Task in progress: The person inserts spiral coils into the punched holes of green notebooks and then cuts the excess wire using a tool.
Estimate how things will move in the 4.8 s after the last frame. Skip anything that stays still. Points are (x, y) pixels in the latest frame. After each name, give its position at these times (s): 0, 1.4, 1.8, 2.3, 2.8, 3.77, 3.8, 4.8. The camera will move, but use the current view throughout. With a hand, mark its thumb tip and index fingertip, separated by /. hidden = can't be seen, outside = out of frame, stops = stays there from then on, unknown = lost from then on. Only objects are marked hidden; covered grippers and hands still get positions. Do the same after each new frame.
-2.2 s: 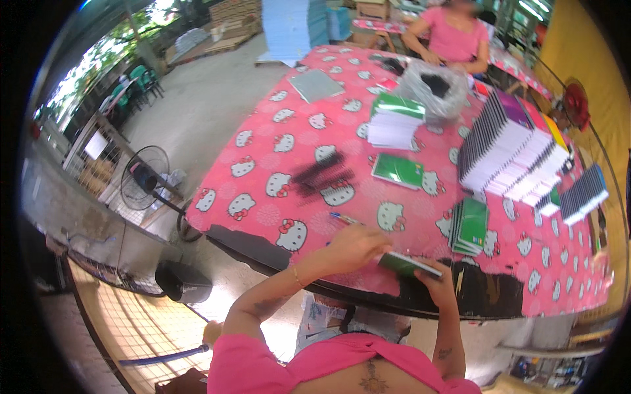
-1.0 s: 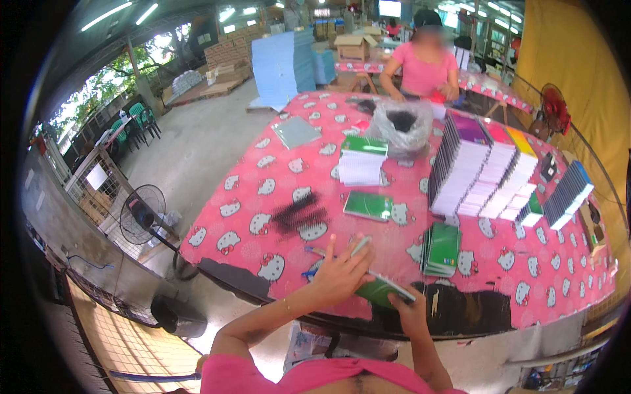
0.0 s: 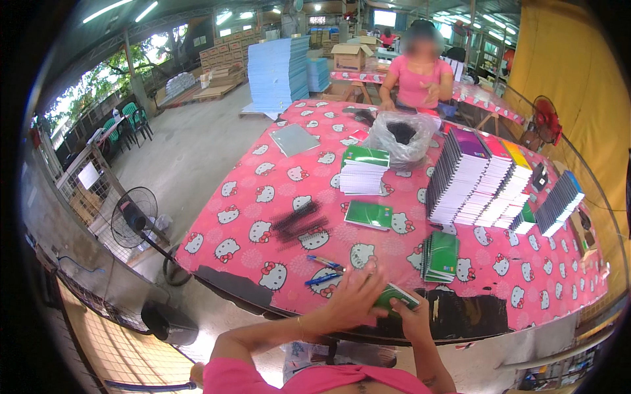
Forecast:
green notebook: (396, 297) (390, 294) (392, 294) (396, 295) (395, 292) (397, 282) stops
blue-handled cutting pliers: (326, 271) (326, 271) (326, 271) (326, 271) (326, 271) (357, 285) (358, 285) (356, 274)
black spiral coil: (385, 282) (375, 277) (381, 277) (403, 288) (400, 284) (385, 287) stops
left hand: (383, 311)/(380, 274) (388, 320)/(386, 286) (391, 315)/(391, 286) (391, 293)/(393, 284) (387, 296)/(393, 283) (361, 272)/(361, 282) (362, 272)/(362, 283) (352, 277)/(356, 268)
right hand: (390, 303)/(390, 291) (383, 299)/(380, 285) (381, 300)/(380, 287) (407, 297)/(405, 291) (401, 294)/(405, 286) (392, 315)/(392, 299) stops

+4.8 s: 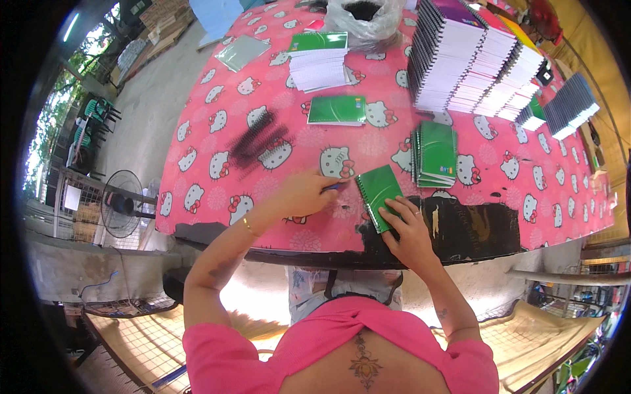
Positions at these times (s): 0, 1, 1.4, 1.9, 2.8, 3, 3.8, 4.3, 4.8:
green notebook: (382, 195) (445, 148) stops
green notebook: (337, 109) (337, 109) (337, 109) (336, 109) (381, 204) (381, 201) (375, 205) stops
blue-handled cutting pliers: (334, 186) (285, 174) (297, 188) stops
black spiral coil: (367, 203) (429, 145) stops
left hand: (330, 192)/(333, 178) (333, 156)/(342, 143) outside (336, 126)/(337, 113) (291, 155)/(288, 141) (275, 152)/(275, 139) (337, 196)/(337, 173) (337, 204)/(337, 192) (336, 200)/(335, 190)
right hand: (388, 232)/(383, 210) (451, 141)/(462, 123) (459, 134)/(461, 123) (481, 138)/(473, 143) (388, 208)/(390, 198) (389, 205)/(390, 196) (384, 212)/(384, 202) (380, 214)/(379, 203) (379, 216)/(379, 205)

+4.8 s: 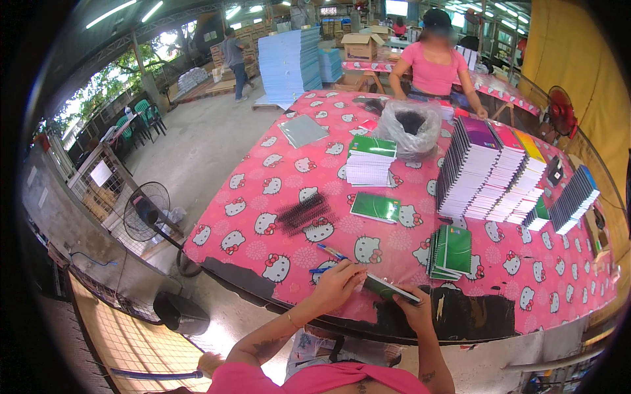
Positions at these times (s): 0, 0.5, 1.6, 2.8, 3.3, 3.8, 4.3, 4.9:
green notebook: (388, 290) (392, 292) (395, 290) (389, 292) (374, 289) (374, 293) stops
black spiral coil: (363, 270) (372, 279) (377, 268) (375, 277) (375, 279) (368, 283) stops
left hand: (362, 278)/(363, 270) (370, 285)/(372, 273) (379, 295)/(382, 269) (387, 294)/(387, 257) (324, 212)/(312, 186) (233, 131)/(221, 122) (301, 98)/(293, 75) (330, 75)/(324, 49)
right hand: (393, 298)/(395, 289) (396, 299)/(396, 289) (397, 292)/(398, 283) (390, 294)/(393, 283) (388, 296)/(390, 287) (383, 302)/(383, 291) (381, 303)/(381, 289) (378, 304)/(379, 292)

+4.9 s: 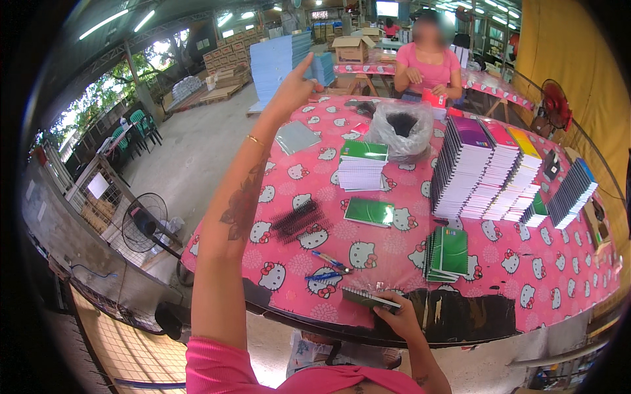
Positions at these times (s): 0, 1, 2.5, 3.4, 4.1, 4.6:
green notebook: (369, 300) (380, 299) (387, 289) (389, 294) (387, 295) (390, 300)
black spiral coil: (363, 292) (371, 289) (385, 275) (385, 286) (386, 288) (393, 294)
left hand: (316, 82)/(309, 55) (378, 306)/(377, 281) (387, 316)/(384, 278) (388, 304)/(393, 280) (388, 303)/(389, 284) (385, 297)/(388, 285)
right hand: (375, 309)/(375, 297) (379, 304)/(377, 293) (385, 294)/(384, 287) (385, 298)/(386, 286) (383, 298)/(383, 286) (390, 302)/(391, 289)

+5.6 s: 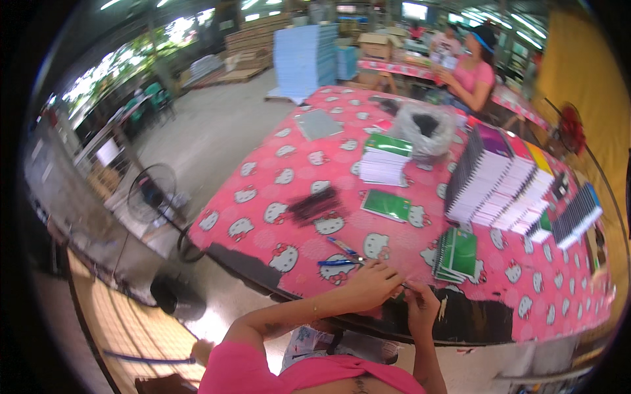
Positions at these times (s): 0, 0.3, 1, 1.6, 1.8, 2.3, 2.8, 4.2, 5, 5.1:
green notebook: (396, 294) (402, 298) (406, 292) (409, 292) (408, 292) (407, 292) (421, 276) (409, 284) stops
black spiral coil: (399, 282) (407, 285) (411, 282) (414, 284) (414, 285) (413, 286) (413, 280) (393, 282) stops
left hand: (397, 291)/(399, 280) (401, 293)/(404, 282) (396, 292)/(404, 283) (400, 293)/(407, 284) (397, 296)/(409, 285) (398, 290)/(411, 280) (365, 266)/(368, 246) (362, 269)/(358, 246) unknown
right hand: (407, 291)/(410, 283) (409, 294)/(412, 287) (414, 292)/(410, 287) (412, 294)/(411, 291) (413, 291)/(417, 287) (408, 295)/(416, 283) (413, 300)/(416, 283) (472, 267)/(495, 239) (499, 219)/(469, 157) (497, 220)/(469, 158)

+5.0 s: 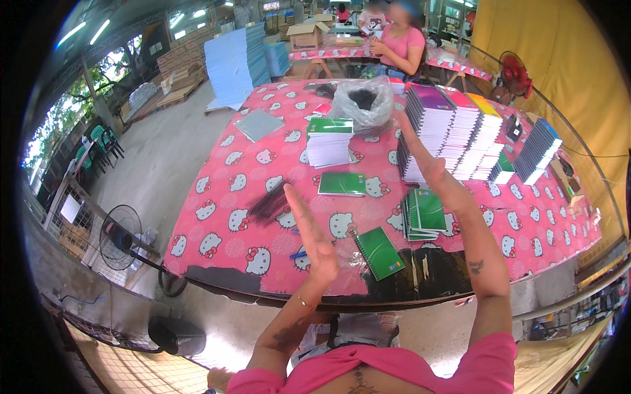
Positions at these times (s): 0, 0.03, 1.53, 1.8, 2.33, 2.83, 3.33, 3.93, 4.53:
green notebook: (380, 253) (380, 253) (380, 248) (383, 247) (389, 240) (384, 244) (380, 249) (377, 254) (376, 258)
blue-handled cutting pliers: (300, 245) (300, 245) (341, 247) (333, 250) (340, 258) (343, 260) (353, 252) (343, 262) (342, 273)
black spiral coil: (364, 256) (364, 256) (380, 245) (383, 242) (391, 232) (383, 238) (379, 245) (370, 267) (365, 269)
right hand: (446, 164)/(403, 116) (444, 166)/(404, 117) (388, 264)/(390, 250) (388, 258)/(391, 246) (391, 249)/(396, 238) (387, 250)/(391, 243) (383, 257)/(386, 247) (381, 278)/(375, 261) (378, 285)/(371, 270)

